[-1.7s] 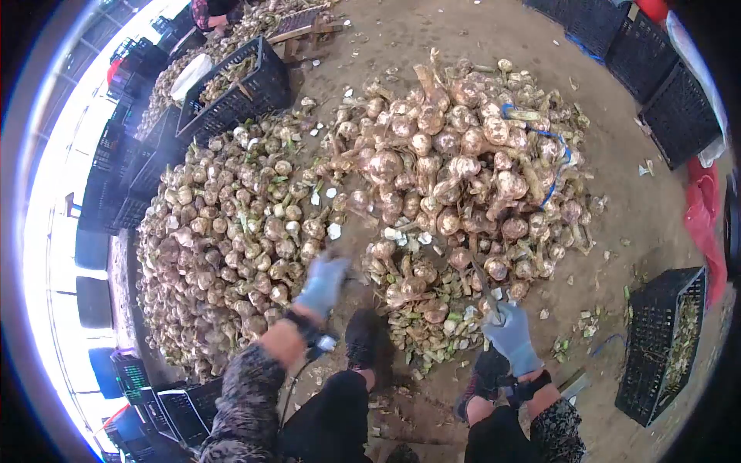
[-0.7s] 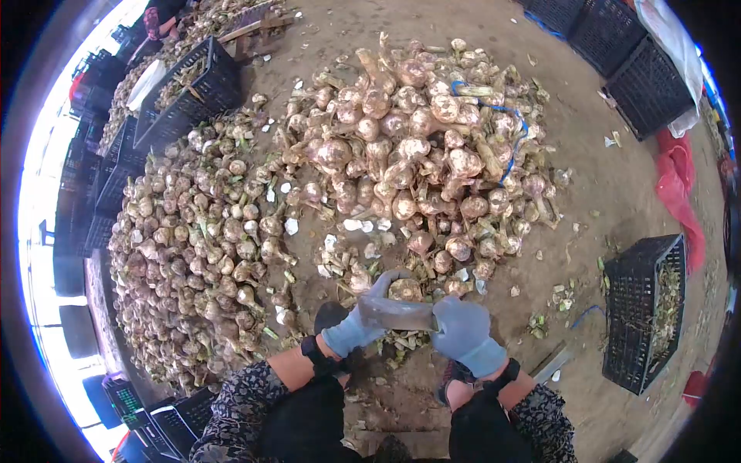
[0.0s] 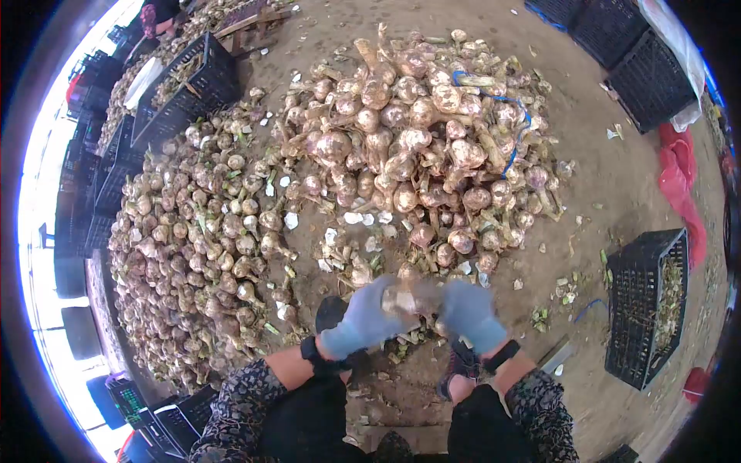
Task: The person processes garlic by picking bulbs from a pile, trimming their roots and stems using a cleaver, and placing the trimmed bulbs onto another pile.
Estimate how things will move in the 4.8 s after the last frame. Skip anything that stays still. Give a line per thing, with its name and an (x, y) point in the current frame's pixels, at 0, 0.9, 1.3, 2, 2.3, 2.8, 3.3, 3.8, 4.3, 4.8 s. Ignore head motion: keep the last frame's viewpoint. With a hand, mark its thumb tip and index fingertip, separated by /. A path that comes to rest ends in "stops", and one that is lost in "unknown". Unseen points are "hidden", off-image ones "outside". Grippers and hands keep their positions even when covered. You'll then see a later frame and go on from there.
metal cleaver: (421, 299) (496, 256) (477, 275) (396, 310) (390, 314) (407, 312) (439, 281) (493, 273) (467, 287) (391, 314)
garlic bulb: (399, 301) (172, 271) hidden hidden hidden hidden hidden hidden hidden hidden
garlic bulb: (361, 274) (361, 274) (363, 259) (397, 285) (393, 290) (401, 294) (411, 310) (179, 261) hidden hidden
garlic bulb: (409, 273) (409, 273) (409, 273) (409, 273) (409, 273) (409, 273) (409, 273) (409, 273) (407, 270) (400, 291)
left hand: (416, 333)/(409, 294) (196, 273)/(175, 259) (378, 265)/(366, 270) (407, 309)/(398, 266) (405, 306)/(396, 272) (402, 305)/(403, 284) (411, 323)/(411, 290) (197, 271)/(182, 262) (413, 289)/(401, 258) (402, 297)/(402, 276)
right hand: (452, 303)/(458, 290) (492, 294)/(497, 288) (459, 305)/(464, 296) (431, 322)/(435, 310) (427, 326)/(429, 314) (436, 320)/(437, 301) (463, 303)/(467, 292) (492, 300)/(497, 296) (462, 306)/(468, 298) (424, 328)/(427, 312)

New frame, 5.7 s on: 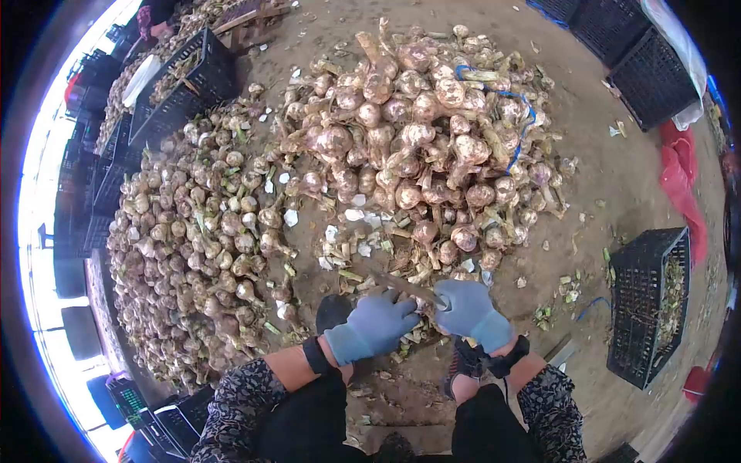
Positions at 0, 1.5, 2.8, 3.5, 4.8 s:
metal cleaver: (411, 289) (397, 309) (416, 289) (440, 248) (454, 254)
garlic bulb: hidden (406, 286) (423, 308) (368, 305) hidden
garlic bulb: (463, 279) (463, 279) (463, 279) (463, 279) (393, 321)
left hand: (398, 327)/(406, 316) (416, 315)/(406, 270) (410, 330)/(424, 317) (364, 308)/(366, 292) (407, 331)/(400, 297)
right hand: (441, 307)/(442, 296) (437, 321)/(439, 307) (447, 309)/(447, 296) (435, 288)/(442, 282) (473, 288)/(476, 279)

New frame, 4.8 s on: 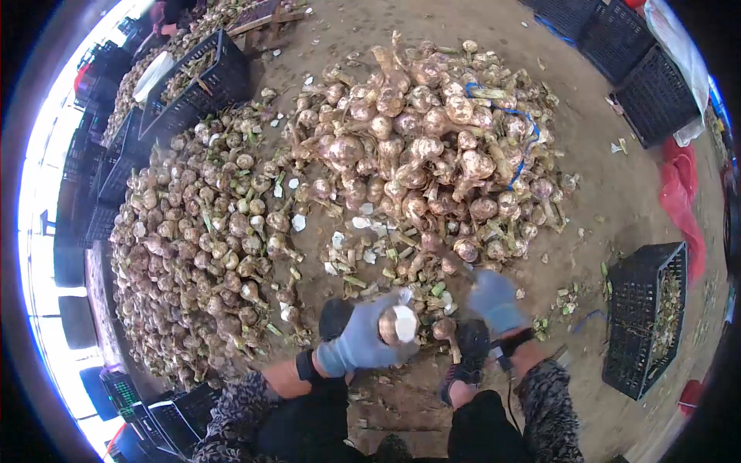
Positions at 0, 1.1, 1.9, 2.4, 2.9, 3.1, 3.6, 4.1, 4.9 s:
metal cleaver: (456, 264) (503, 260) (406, 315) (475, 272) (412, 294) (487, 272) (510, 265) (422, 303) (478, 268)
garlic bulb: (431, 241) (435, 243) (416, 294) (403, 316) (403, 311) (245, 253) hidden hidden hidden
garlic bulb: (449, 265) (449, 265) (449, 265) (449, 265) (449, 265) (449, 265) (466, 301) (411, 293) (411, 311)
left hand: (411, 334)/(406, 301) (435, 259)/(423, 233) (422, 315)/(418, 280) (414, 331)/(408, 298) (395, 330)/(408, 319) (272, 264)/(273, 255) (458, 318)/(476, 294) (420, 307)/(414, 277) (425, 337)/(418, 300)
right hand: (474, 297)/(477, 289) (490, 295)/(496, 291) (437, 331)/(444, 317) (469, 302)/(472, 296) (442, 311)/(444, 303) (486, 306)/(489, 299) (496, 298)/(499, 293) (446, 325)/(452, 314) (478, 297)/(485, 291)

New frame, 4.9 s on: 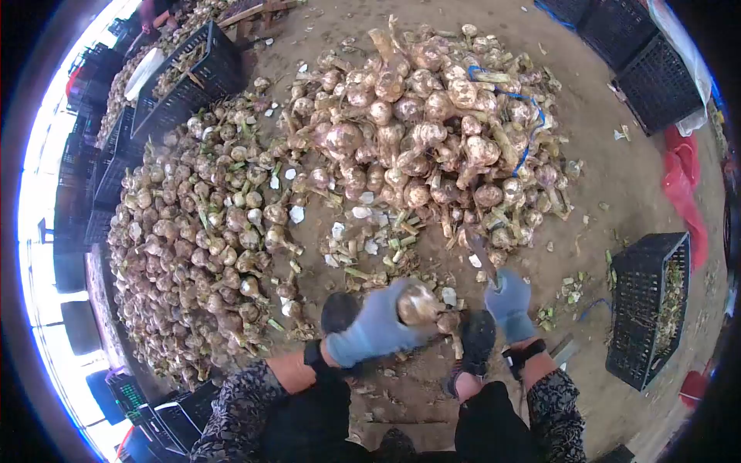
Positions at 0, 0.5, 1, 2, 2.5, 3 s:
metal cleaver: (484, 258) (398, 325) (441, 276) (433, 287) (404, 291) (389, 302)
garlic bulb: (448, 323) (448, 323) (448, 323) (386, 321) (398, 287) (401, 283)
left hand: (432, 334)/(424, 295) (425, 319)/(410, 284) (427, 321)/(426, 293) (387, 326)/(395, 317) (407, 300)/(408, 274) (400, 292)/(406, 271)
right hand: (484, 288)/(492, 282) (436, 335)/(437, 316) (462, 301)/(467, 289) (442, 319)/(449, 306) (428, 312)/(426, 289) (429, 316)/(430, 305)

